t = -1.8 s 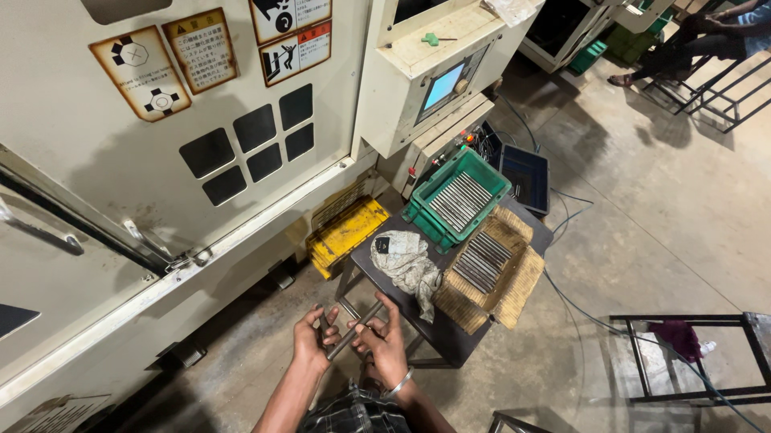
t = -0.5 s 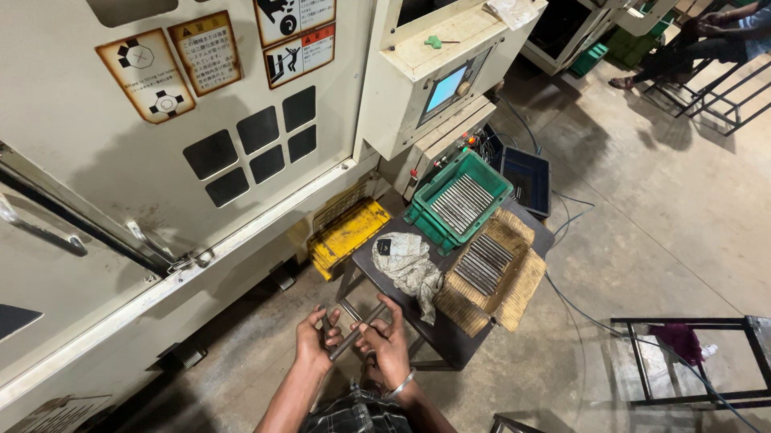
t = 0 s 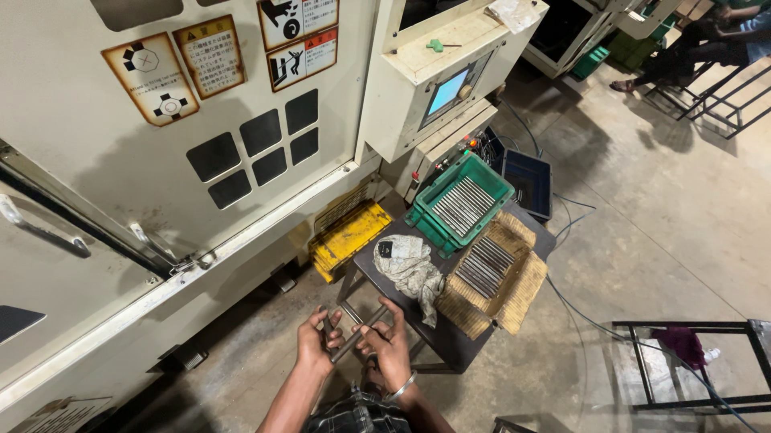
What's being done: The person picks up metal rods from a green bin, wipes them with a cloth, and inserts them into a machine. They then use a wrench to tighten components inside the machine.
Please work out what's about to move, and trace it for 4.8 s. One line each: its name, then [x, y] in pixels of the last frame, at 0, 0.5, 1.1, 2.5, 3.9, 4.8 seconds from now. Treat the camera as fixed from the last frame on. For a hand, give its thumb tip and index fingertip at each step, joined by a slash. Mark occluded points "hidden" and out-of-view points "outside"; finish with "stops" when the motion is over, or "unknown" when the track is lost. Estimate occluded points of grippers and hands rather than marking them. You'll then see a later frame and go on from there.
dark metal rod: [358, 334] [359, 335] [411, 285] [370, 330] [365, 326] [363, 329]
left hand: [324, 314]/[321, 305] [324, 314]/[321, 305] [324, 315]/[322, 308] [320, 318]/[317, 314] [372, 352]/[373, 345] [379, 378]/[378, 361]
right hand: [364, 327]/[381, 300] [364, 327]/[381, 300] [420, 286]/[438, 255] [376, 321]/[371, 318] [370, 315]/[338, 298] [367, 318]/[335, 299]

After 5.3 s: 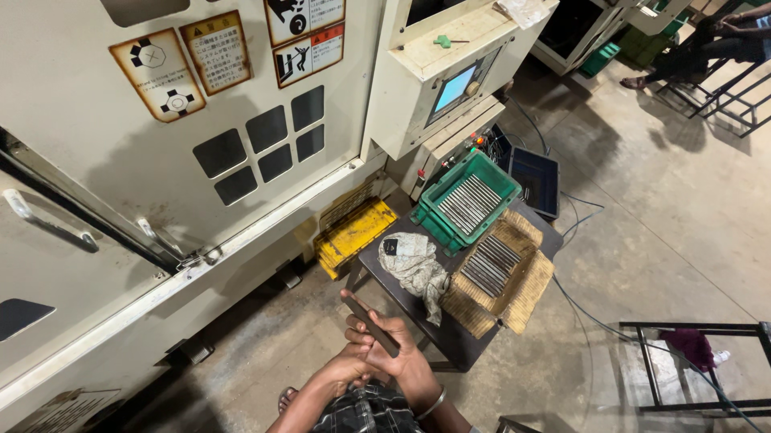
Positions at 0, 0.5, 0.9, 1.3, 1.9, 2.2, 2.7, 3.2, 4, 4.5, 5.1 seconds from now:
dark metal rod: hidden hidden hidden hidden [260, 344] [274, 343] [281, 325] [286, 323] [287, 313] stops
dark metal rod: [371, 324] [365, 327] [362, 325] [365, 312] [309, 299] [325, 292] [312, 300] [307, 300] [300, 306] stops
left hand: [376, 369]/[378, 348] [361, 326]/[370, 316] [374, 338]/[380, 329] [358, 345]/[359, 326] [257, 314]/[257, 307] [267, 315]/[267, 308] [277, 299]/[276, 290] [284, 298]/[283, 290] [285, 291]/[286, 283] stops
right hand: [376, 313]/[343, 296] [369, 316]/[334, 300] [366, 313]/[333, 298] [370, 303]/[338, 284] [310, 286]/[283, 281] [324, 278]/[320, 260] [316, 304]/[344, 275] [309, 302]/[330, 280] [294, 306]/[307, 269] stops

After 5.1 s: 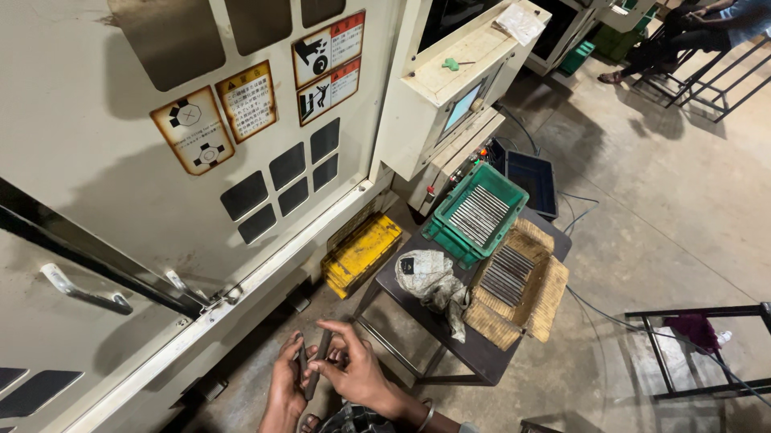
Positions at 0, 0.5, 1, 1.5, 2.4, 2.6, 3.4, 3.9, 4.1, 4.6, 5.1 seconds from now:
dark metal rod: [302, 362] [304, 363] [305, 366] [306, 367] [307, 363] [308, 363] [306, 370] [273, 389] [251, 400] [186, 409] [36, 318]
dark metal rod: [318, 363] [319, 365] [321, 367] [321, 365] [320, 362] [320, 361] [333, 353] [266, 387] [238, 404] [206, 350] [150, 312]
left hand: [299, 341]/[299, 331] [301, 343]/[300, 334] [303, 344]/[302, 334] [302, 345]/[300, 336] [301, 342]/[302, 333] [302, 342]/[302, 333] [296, 345]/[301, 341] [264, 366]/[277, 366] [237, 382]/[251, 381] [150, 384]/[145, 377] [43, 302]/[8, 282]
right hand: [313, 366]/[321, 322] [314, 368]/[322, 324] [315, 367]/[323, 323] [316, 365]/[324, 322] [314, 362]/[323, 319] [314, 362]/[324, 319] [329, 355]/[351, 314] [262, 395]/[274, 339] [231, 409]/[245, 349] [200, 356]/[199, 295] [166, 324]/[131, 284]

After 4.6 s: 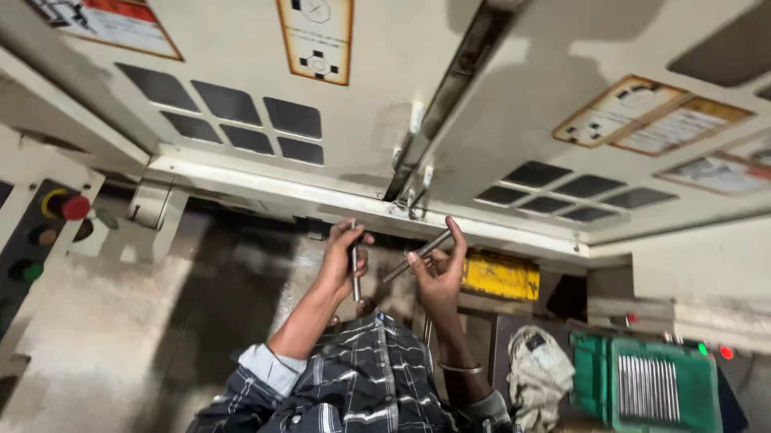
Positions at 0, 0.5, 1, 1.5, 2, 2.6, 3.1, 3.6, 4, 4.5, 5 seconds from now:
dark metal rod: [355, 265] [400, 144] [408, 151] [399, 145] [387, 138] [380, 132] [389, 129] [389, 122] stops
dark metal rod: [417, 256] [412, 192] [408, 195] [403, 182] [388, 178] [383, 171] hidden hidden hidden hidden hidden
left hand: [360, 229]/[356, 219] [417, 141]/[412, 106] [422, 144]/[417, 127] [417, 139]/[412, 123] [405, 141]/[404, 125] [399, 136]/[400, 117] [401, 133]/[404, 117] stops
right hand: [411, 256]/[451, 220] [406, 208]/[426, 166] [386, 191]/[401, 169] [395, 183]/[409, 156] [385, 173]/[396, 158] [378, 151]/[387, 141] [373, 151]/[382, 142] [370, 151]/[379, 144] [369, 154]/[379, 144] [370, 153]/[382, 144] [371, 155]/[379, 151]

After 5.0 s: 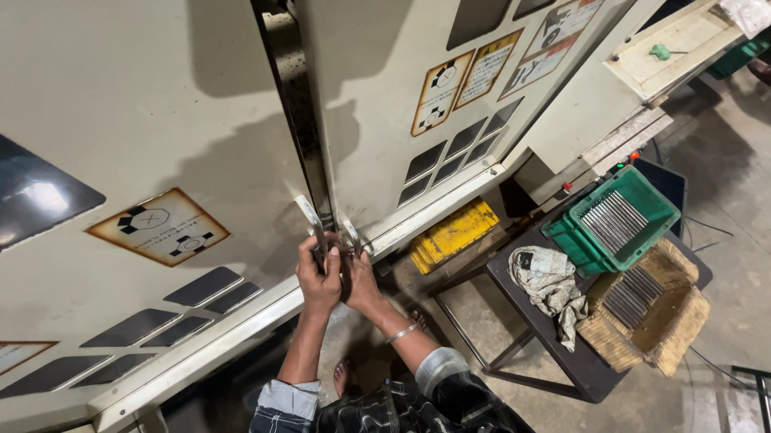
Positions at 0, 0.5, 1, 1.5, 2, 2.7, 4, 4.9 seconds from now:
dark metal rod: [318, 255] [318, 257] [318, 256] [317, 256] [317, 255] [314, 255] [338, 267] [333, 268]
left hand: [334, 247]/[324, 236] [333, 249]/[323, 239] [333, 249]/[323, 238] [332, 249]/[322, 238] [332, 249]/[322, 237] [330, 249]/[320, 237] [338, 251]/[332, 237] [333, 254]/[336, 247]
right hand: [328, 275]/[329, 266] [330, 277]/[328, 263] [328, 276]/[328, 269] [326, 276]/[327, 268] [327, 276]/[326, 264] [325, 274]/[325, 267] [371, 279]/[350, 259] [370, 287]/[354, 268]

